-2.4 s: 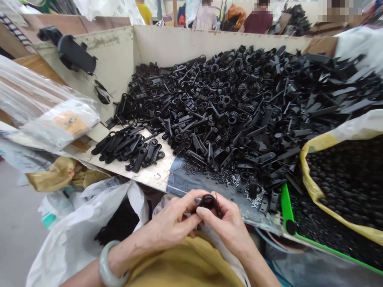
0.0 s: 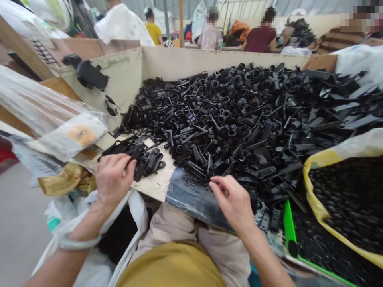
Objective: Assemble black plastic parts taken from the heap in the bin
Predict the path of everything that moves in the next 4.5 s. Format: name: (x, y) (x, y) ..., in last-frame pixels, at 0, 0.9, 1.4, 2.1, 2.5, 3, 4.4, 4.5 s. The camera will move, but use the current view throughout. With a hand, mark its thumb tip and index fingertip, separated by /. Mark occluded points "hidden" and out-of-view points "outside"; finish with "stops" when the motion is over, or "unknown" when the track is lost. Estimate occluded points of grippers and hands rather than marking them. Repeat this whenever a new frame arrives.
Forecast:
black plastic clip with ring end: (129, 158) (138, 155) stops
small metal-tipped pin tool: (211, 186) (210, 189) (201, 208) (196, 199) (196, 199) (196, 199) hidden hidden
left hand: (137, 162)/(136, 162) (194, 168)/(199, 165) (180, 198)/(195, 193) (180, 200)/(190, 187) (179, 203)/(187, 186) (181, 202)/(191, 188) (198, 178)/(207, 185) (199, 177)/(207, 179)
right hand: (212, 184)/(210, 184) (219, 190)/(209, 183) (211, 207)/(197, 191) (205, 199)/(192, 186) (218, 213)/(204, 198) (204, 197)/(193, 184) (213, 179)/(205, 176) (214, 164)/(211, 157)

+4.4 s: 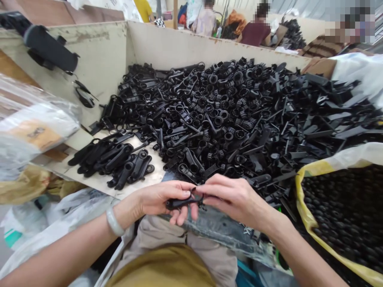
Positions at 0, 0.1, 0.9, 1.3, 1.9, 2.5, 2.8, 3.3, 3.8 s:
black plastic lever with ring end: (181, 203) (181, 197) (180, 225) (185, 230) (185, 227) (188, 237) (181, 235) (179, 238) (175, 223)
black plastic lever with threaded socket: hidden (207, 171) (191, 218) (194, 224) (190, 225) (190, 238) (186, 235) (183, 236) (178, 222)
small metal-tipped pin tool: hidden hidden (221, 226) (227, 236) (222, 240) (217, 248) (217, 236) (209, 240) (226, 241)
left hand: (192, 191)/(201, 198) (192, 189)/(201, 189) (188, 224)/(200, 214) (187, 237)/(201, 220) (195, 234)/(198, 231) (184, 249)/(194, 231) (187, 249)/(187, 237) (186, 254)/(189, 243) (182, 230)/(182, 230)
right hand: (209, 193)/(200, 188) (210, 173)/(206, 165) (199, 219)/(195, 218) (203, 225)/(201, 226) (198, 226)/(197, 230) (193, 243)/(194, 231) (193, 234)/(194, 225) (187, 239)/(183, 225) (203, 230)/(199, 217)

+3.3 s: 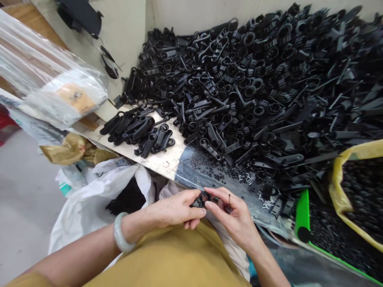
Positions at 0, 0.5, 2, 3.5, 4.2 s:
black plastic lever with ring end: (200, 200) (196, 188) (203, 175) (195, 177) (193, 176)
black plastic lever with threaded socket: (204, 199) (199, 187) (206, 174) (196, 175) (194, 174)
small metal-tipped pin tool: (229, 205) (247, 207) (226, 184) (236, 185) (232, 185)
left hand: (207, 213)/(208, 206) (203, 194)/(202, 195) (207, 176)/(205, 183) (211, 180)/(205, 183) (208, 178)/(204, 182)
right hand: (208, 201)/(203, 190) (223, 196)/(220, 185) (217, 176)/(213, 179) (215, 179)/(213, 180) (211, 180)/(209, 181)

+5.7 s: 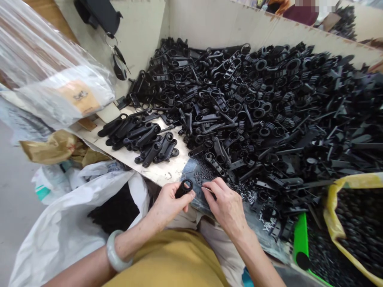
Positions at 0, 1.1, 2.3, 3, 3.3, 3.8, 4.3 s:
black plastic lever with ring end: (184, 189) (203, 198) (210, 205) (212, 200) (208, 194) stops
black plastic lever with threaded socket: (186, 188) (205, 196) (212, 202) (215, 199) (209, 193) stops
small metal-tipped pin tool: (207, 190) (242, 222) (233, 216) (231, 219) (213, 206) (215, 203) (213, 201)
left hand: (197, 192)/(189, 199) (222, 209)/(212, 212) (216, 220)/(214, 213) (213, 206)/(211, 214) (211, 199)/(208, 206) (211, 198)/(211, 201) (210, 196)/(208, 203)
right hand: (206, 187)/(203, 188) (218, 212)/(215, 210) (219, 207)/(216, 203) (220, 208)/(213, 207) (220, 212)/(212, 196) (225, 210)/(213, 202) (222, 209)/(211, 201)

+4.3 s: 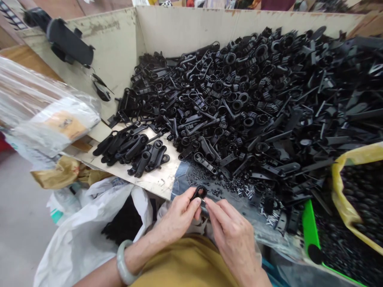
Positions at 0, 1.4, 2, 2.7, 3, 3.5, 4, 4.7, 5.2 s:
black plastic lever with ring end: (199, 195) (193, 184) (198, 189) (206, 194) (208, 196) (214, 212) (212, 206) (216, 215) (218, 213)
black plastic lever with threaded socket: (200, 194) (194, 182) (198, 184) (206, 191) (209, 193) (216, 209) (217, 204) (221, 213) (222, 213)
small metal-tipped pin tool: (204, 202) (227, 172) (247, 179) (220, 201) (232, 208) (235, 214) (236, 216) (238, 227) (234, 226)
left hand: (201, 197)/(201, 204) (199, 185)/(198, 186) (205, 192)/(205, 181) (210, 199)/(213, 187) (216, 201)/(220, 198) (224, 225)/(228, 223) (214, 214)/(216, 215) (214, 220)/(220, 217) (211, 219)/(218, 213)
right hand: (214, 208)/(204, 201) (228, 175)/(230, 178) (240, 185)/(247, 201) (211, 207)/(209, 221) (212, 206)/(208, 219) (215, 217)/(212, 212) (215, 207)/(216, 209) (217, 214)/(214, 211) (214, 217)/(209, 208)

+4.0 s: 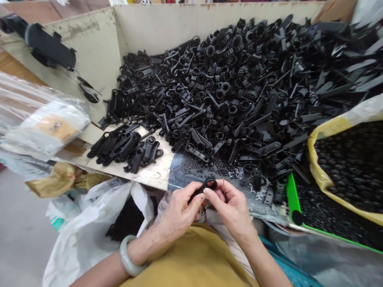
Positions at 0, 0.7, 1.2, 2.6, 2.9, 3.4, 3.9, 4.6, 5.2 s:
black plastic lever with ring end: (204, 189) (208, 195) (209, 193) (214, 207) (208, 209) (211, 215) (193, 185) (120, 139) hidden
black plastic lever with threaded socket: (208, 187) (212, 194) (212, 193) (217, 207) (212, 207) (215, 213) (197, 182) (123, 137) hidden
small metal-tipped pin tool: (225, 194) (227, 203) (223, 202) (229, 220) (229, 216) (231, 224) (213, 195) (208, 153) (217, 134)
left hand: (205, 195)/(209, 196) (206, 200)/(212, 198) (203, 199)/(210, 194) (219, 217)/(226, 196) (220, 232)/(227, 193) (218, 228)/(225, 200) (183, 190)/(190, 175) (129, 146)/(122, 129) (194, 154)/(195, 159)
right hand: (206, 188)/(208, 191) (208, 194)/(206, 193) (204, 196)/(202, 191) (211, 208)/(207, 205) (207, 210)/(209, 213) (208, 219)/(209, 224) (191, 189)/(191, 177) (204, 151)/(204, 152) (216, 135)/(221, 137)

